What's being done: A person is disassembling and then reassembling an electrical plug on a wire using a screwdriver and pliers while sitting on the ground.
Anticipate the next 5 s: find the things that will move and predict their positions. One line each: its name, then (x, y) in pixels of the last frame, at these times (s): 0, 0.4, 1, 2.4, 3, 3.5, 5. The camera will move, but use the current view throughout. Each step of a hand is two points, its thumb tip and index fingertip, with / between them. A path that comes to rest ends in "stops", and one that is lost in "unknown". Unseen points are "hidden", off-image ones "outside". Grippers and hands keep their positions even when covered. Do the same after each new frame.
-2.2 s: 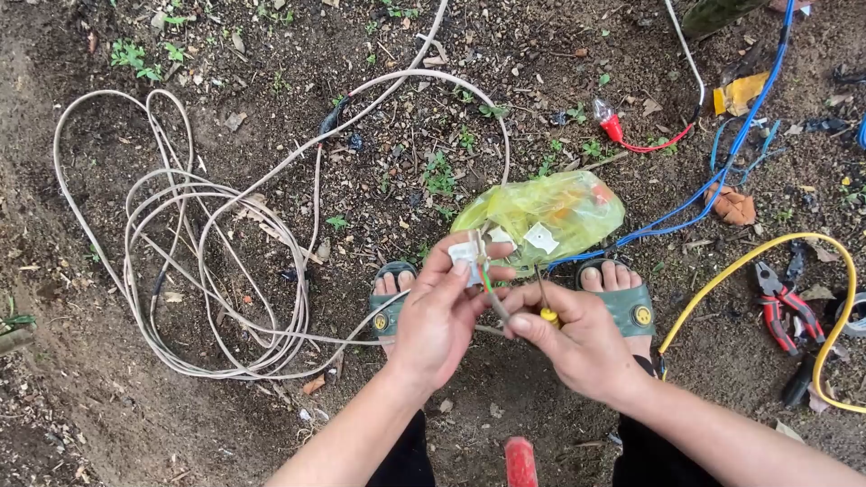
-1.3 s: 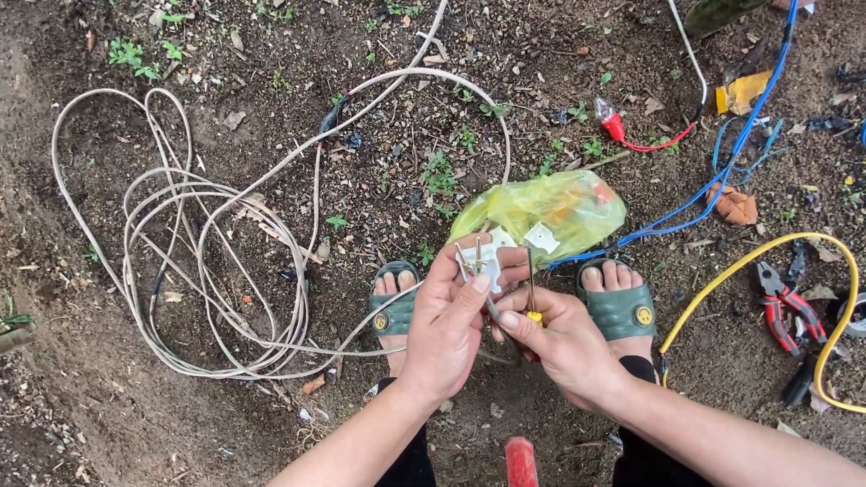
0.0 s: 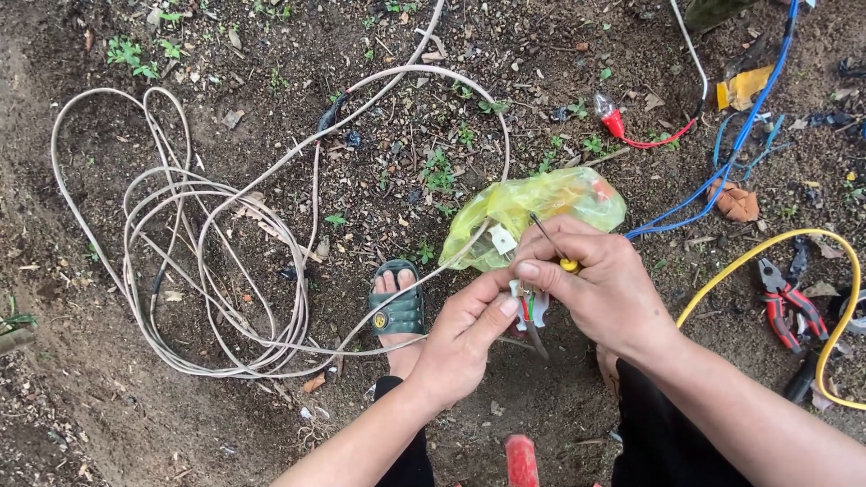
yellow-handled screwdriver: (566, 262) (562, 270) (574, 279) (573, 286) (574, 286) (565, 291) (589, 297)
left hand: (515, 301)/(534, 274) (527, 313)/(539, 278) (514, 309)/(532, 270) (537, 320)/(540, 312) (535, 323)/(545, 305) (528, 316)/(535, 318) (523, 316)/(530, 288)
right hand: (517, 271)/(512, 268) (514, 278)/(506, 277) (511, 299)/(515, 275) (522, 297)/(522, 295) (522, 292)/(525, 298) (512, 300)/(516, 299) (530, 295)/(558, 302)

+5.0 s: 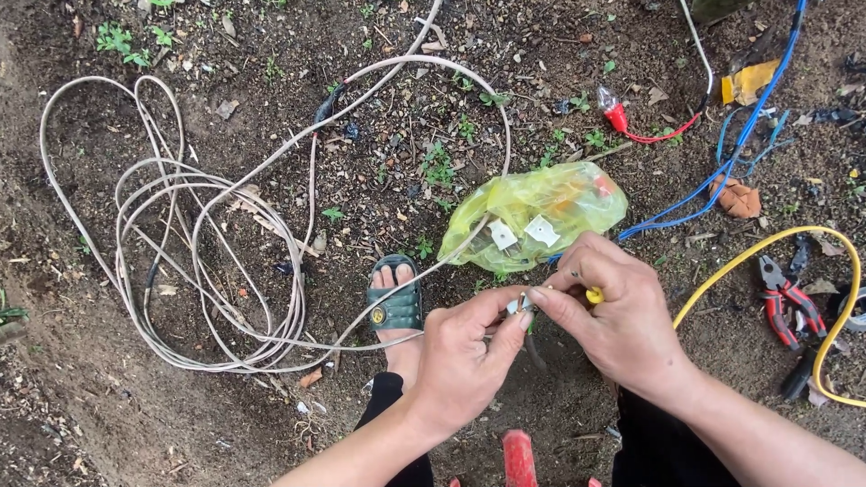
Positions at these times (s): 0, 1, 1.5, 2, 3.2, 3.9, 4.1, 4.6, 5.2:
white electrical plug on grey cable: (518, 306) (509, 307) (509, 308) (504, 310) (466, 276) (461, 270) (457, 269) (456, 268) (453, 260)
yellow-handled screwdriver: (593, 295) (577, 299) (586, 298) (577, 295) (521, 312) (515, 339) (512, 336) (528, 308) (524, 311)
left hand: (526, 314)/(532, 285) (539, 314)/(531, 306) (532, 314)/(527, 304) (533, 316)/(526, 308) (475, 278)/(469, 273) (461, 268)/(447, 263) (456, 265)/(449, 265) (463, 270)/(447, 266) (461, 259)/(451, 248)
right hand: (533, 292)/(561, 299) (518, 294)/(550, 304) (521, 304)/(536, 310) (515, 302)/(524, 303) (479, 306)/(481, 320) (468, 332)/(475, 293) (467, 329)/(464, 295) (481, 304)/(475, 282) (481, 315)/(482, 308)

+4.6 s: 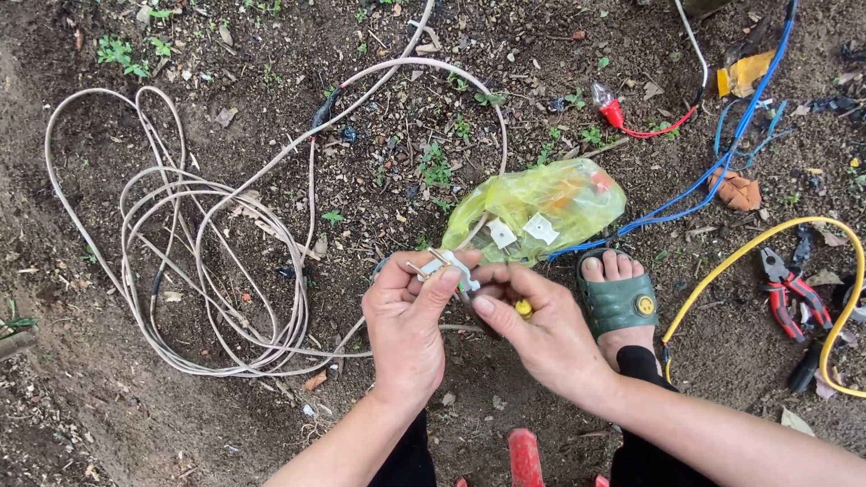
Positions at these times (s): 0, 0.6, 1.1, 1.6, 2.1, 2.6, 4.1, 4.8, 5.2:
white electrical plug on grey cable: (451, 269) (448, 261) (461, 260) (464, 260) (473, 255) (468, 257) (457, 266) (451, 261) (447, 263)
yellow-handled screwdriver: (522, 307) (519, 310) (535, 305) (494, 322) (492, 299) hidden (569, 218) stops
red and black pliers: (783, 284) (783, 284) (783, 284) (783, 284) (783, 284) (783, 284) (780, 286) (846, 289) (801, 250)
left hand: (456, 271)/(441, 267) (455, 260)/(445, 249) (472, 258)/(463, 251) (477, 260)/(473, 254) (485, 252)/(480, 249) (473, 247)/(469, 242) (457, 257)/(454, 251) (450, 254)/(448, 244) (456, 254)/(447, 253)
right hand: (477, 304)/(471, 282) (477, 315)/(478, 308) (487, 308)/(500, 297) (497, 287)/(474, 285) (491, 288)/(485, 281) (591, 221)/(578, 213) (765, 314)/(791, 299) (850, 304)/(827, 272) outside/(834, 214)

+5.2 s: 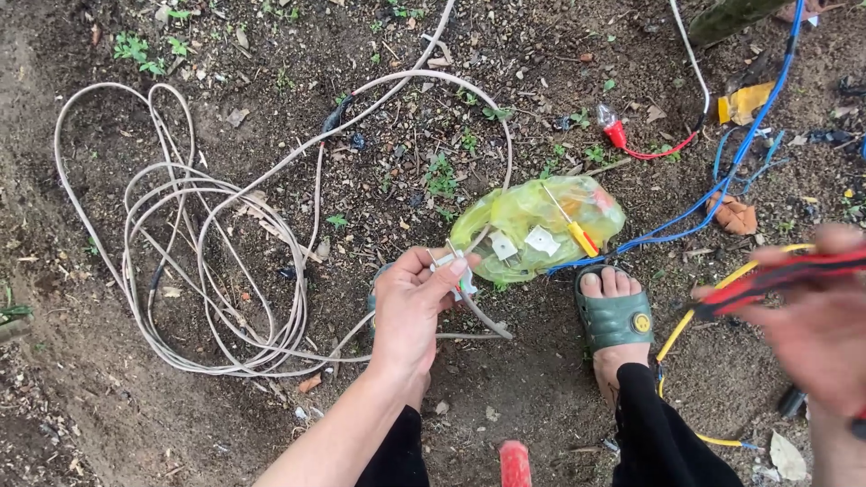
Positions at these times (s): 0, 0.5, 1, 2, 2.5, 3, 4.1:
white electrical plug on grey cable: (455, 269) (417, 261) (416, 260) (422, 266) (425, 267) (426, 266) (432, 268)
red and black pliers: (798, 273) (628, 261) (504, 306) (502, 314) (506, 313) (504, 313) (514, 315)
left hand: (464, 261)/(455, 260) (420, 248)/(419, 248) (426, 254)/(418, 254) (432, 267)/(421, 261) (433, 265)/(425, 261) (435, 265)/(424, 259) (440, 266)/(433, 263)
right hand: outside/(831, 240) (606, 337)/(594, 321) (518, 361)/(535, 328) (532, 367)/(529, 311) (538, 357)/(529, 309) (515, 353)/(529, 308) (546, 342)/(551, 319)

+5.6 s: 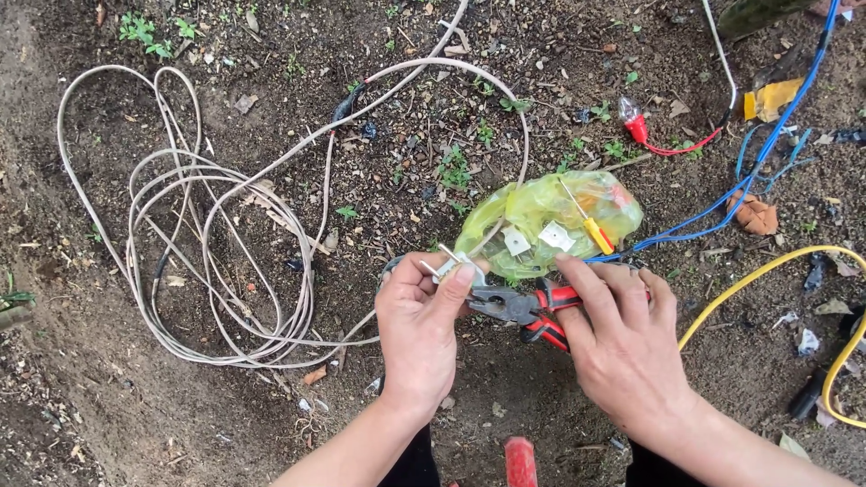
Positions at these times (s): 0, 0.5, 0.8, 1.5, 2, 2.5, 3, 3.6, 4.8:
white electrical plug on grey cable: (459, 269) (455, 277) (456, 280) (490, 282) (482, 276) (488, 274) (489, 272) (489, 273) (502, 283)
red and black pliers: (533, 311) (534, 309) (536, 317) (555, 321) (635, 245) (681, 246) (692, 246) stops
left hand: (470, 266)/(459, 269) (456, 276)/(444, 273) (457, 281)/(443, 274) (492, 276)/(485, 273) (485, 270)/(476, 262) (496, 271)/(484, 261) (494, 272)/(483, 263) (500, 271)/(487, 261) (520, 280)/(522, 262)
right hand: (572, 317)/(568, 311) (561, 310)/(562, 312) (572, 314)/(577, 321) (583, 327)/(574, 325) (629, 276)/(646, 268) (643, 300)/(643, 265) (605, 295)/(600, 273) (608, 289)/(605, 275) (552, 237)/(563, 226)

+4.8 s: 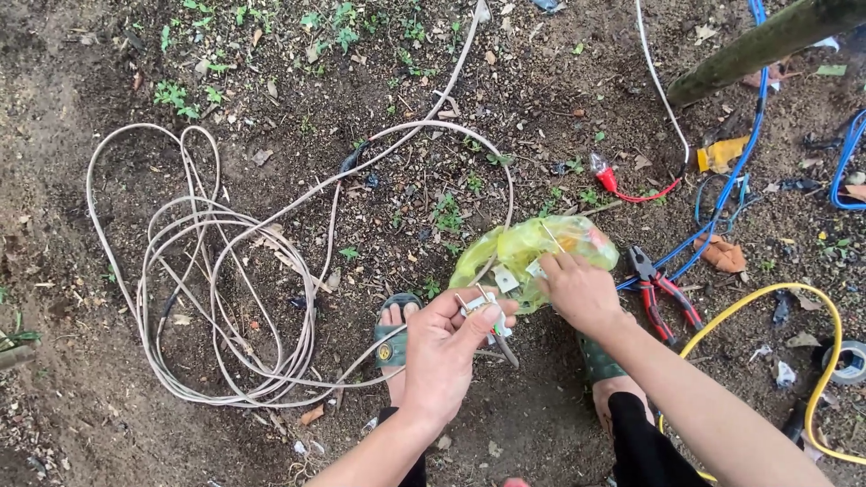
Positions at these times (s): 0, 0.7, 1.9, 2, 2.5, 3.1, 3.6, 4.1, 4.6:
white electrical plug on grey cable: (484, 313) (489, 308) (526, 339) (523, 339) (511, 331) (521, 354) (523, 364) (505, 362) (477, 328)
white plug cover half: (537, 269) (538, 334) (529, 340) (527, 338) (516, 327) (528, 350) (537, 360) (531, 356) (500, 323)
left hand: (499, 309)/(502, 294) (501, 310)/(500, 293) (539, 358)/(543, 319) (534, 356)/(538, 314) (522, 346)/(525, 307) (534, 364)/(546, 333) (535, 375)/(543, 352) (515, 375)/(519, 354) (467, 319)/(475, 320)
right hand: (536, 275)/(546, 265) (553, 341)/(548, 314) (541, 355)/(553, 321) (534, 357)/(552, 314) (508, 353)/(513, 329) (521, 372)/(520, 346) (525, 374)/(523, 342) (499, 384)/(514, 362) (501, 376)/(508, 367)

